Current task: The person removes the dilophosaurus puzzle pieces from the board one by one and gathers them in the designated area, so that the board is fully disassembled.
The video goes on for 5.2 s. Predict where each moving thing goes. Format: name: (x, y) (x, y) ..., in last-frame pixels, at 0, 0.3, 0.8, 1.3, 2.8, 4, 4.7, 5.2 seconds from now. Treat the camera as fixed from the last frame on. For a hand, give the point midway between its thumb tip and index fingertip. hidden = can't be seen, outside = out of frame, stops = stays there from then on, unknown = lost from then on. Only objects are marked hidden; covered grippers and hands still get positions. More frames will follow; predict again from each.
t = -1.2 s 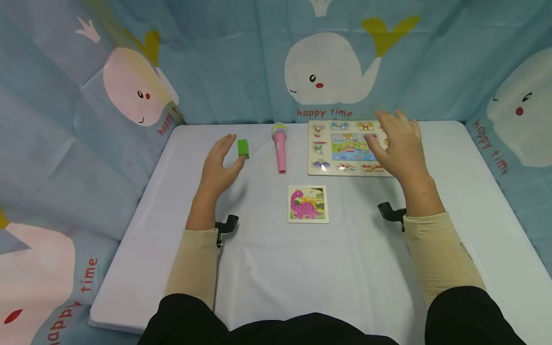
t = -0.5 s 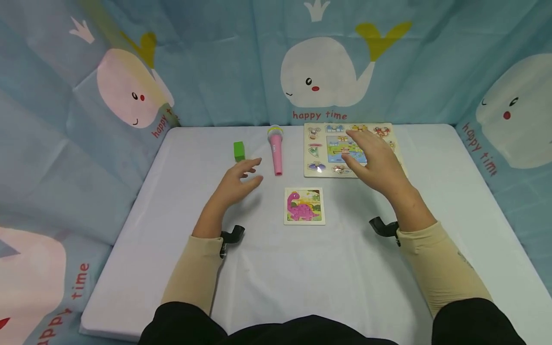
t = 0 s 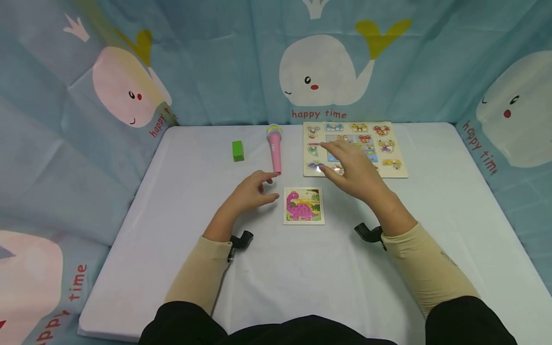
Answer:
jigsaw piece with pink dinosaur head: (292, 196) (292, 196) (292, 196) (290, 197) (292, 196) (302, 185) (330, 185) (332, 191)
left hand: (273, 186) (277, 193) (280, 199) stops
right hand: (315, 156) (305, 168) (289, 187) (286, 197) (286, 196) (300, 188) (330, 187) (332, 190)

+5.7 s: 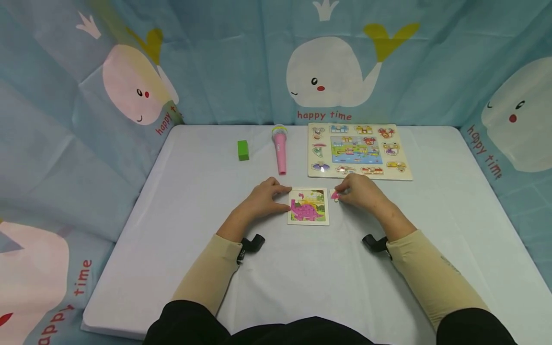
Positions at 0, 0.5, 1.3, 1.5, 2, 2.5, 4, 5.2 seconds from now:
pale jigsaw piece with pink spot: (308, 196) (308, 196) (308, 196) (308, 196) (305, 196) (306, 195) (312, 187) (347, 186)
right hand: (334, 195) (332, 188) (311, 191) (306, 192) (304, 196) (304, 197) (311, 188) (346, 188)

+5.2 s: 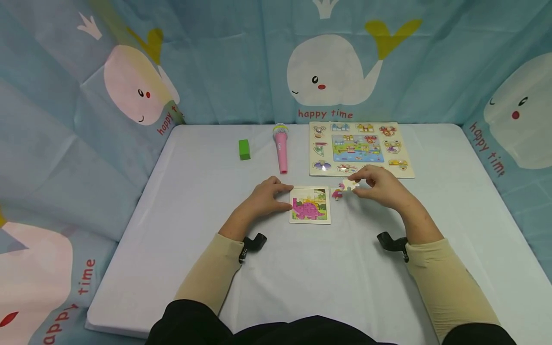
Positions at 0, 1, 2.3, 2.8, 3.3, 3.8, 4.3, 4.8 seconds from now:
right hand: (348, 186) (351, 194) (337, 185) (321, 191) (316, 197) stops

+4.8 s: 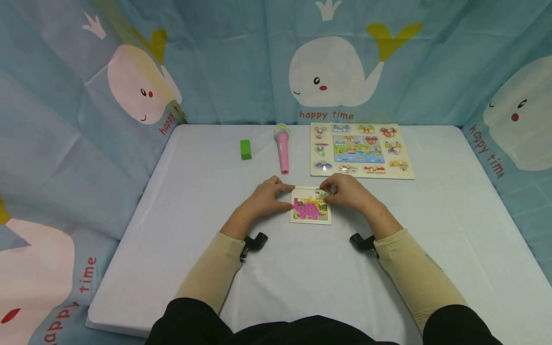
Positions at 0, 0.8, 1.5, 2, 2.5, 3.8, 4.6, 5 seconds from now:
jigsaw piece with green foliage: (321, 194) (331, 186) (354, 181) (368, 182) (375, 191) (372, 195) hidden hidden
right hand: (318, 195) (328, 185) (352, 179) (367, 181) (374, 189) (368, 188) (343, 184) (323, 188)

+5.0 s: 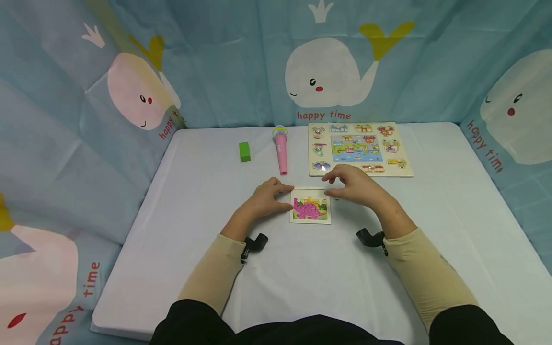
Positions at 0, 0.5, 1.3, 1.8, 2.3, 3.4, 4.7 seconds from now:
jigsaw piece with pink dinosaur neck: (299, 204) (299, 204) (299, 204) (299, 203) (299, 203) (317, 189) (338, 204)
right hand: (321, 188) (302, 198) (297, 206) (296, 205) (295, 205) (315, 191) (337, 207)

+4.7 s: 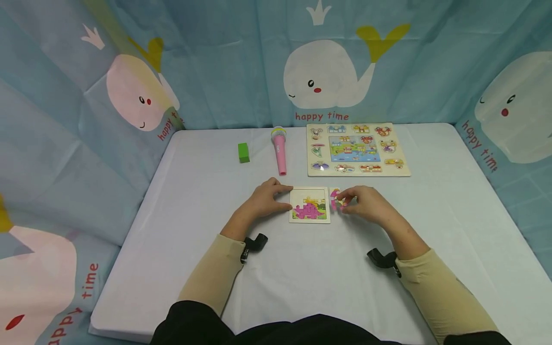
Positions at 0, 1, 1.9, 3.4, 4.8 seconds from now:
jigsaw piece with pink and yellow dinosaur back: (310, 205) (310, 205) (309, 205) (318, 201) (355, 207)
right hand: (336, 207) (331, 204) (304, 204) (316, 201) (356, 208)

